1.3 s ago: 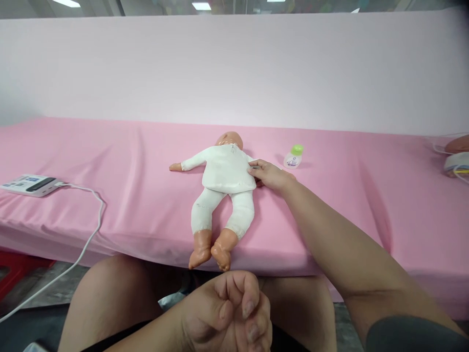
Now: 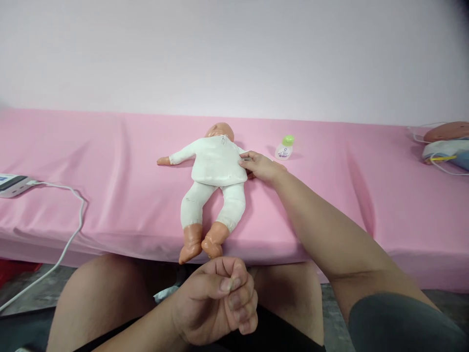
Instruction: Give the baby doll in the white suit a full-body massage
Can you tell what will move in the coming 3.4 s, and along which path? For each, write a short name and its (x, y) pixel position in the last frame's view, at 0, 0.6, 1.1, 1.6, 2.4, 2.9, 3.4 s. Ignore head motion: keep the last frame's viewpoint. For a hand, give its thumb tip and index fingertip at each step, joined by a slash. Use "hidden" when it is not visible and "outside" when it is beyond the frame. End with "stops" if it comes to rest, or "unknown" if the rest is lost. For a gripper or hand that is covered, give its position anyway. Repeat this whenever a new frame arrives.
left hand: (237, 283)/(233, 291) (235, 272)/(237, 290) (244, 273)/(236, 285) (257, 302)/(251, 306) unknown

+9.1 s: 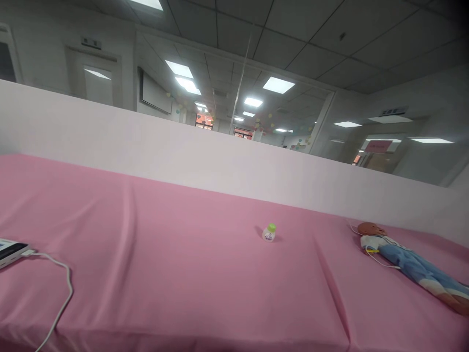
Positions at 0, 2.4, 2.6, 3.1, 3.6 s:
baby doll in white suit: hidden hidden (227, 286) (219, 263) (218, 258)

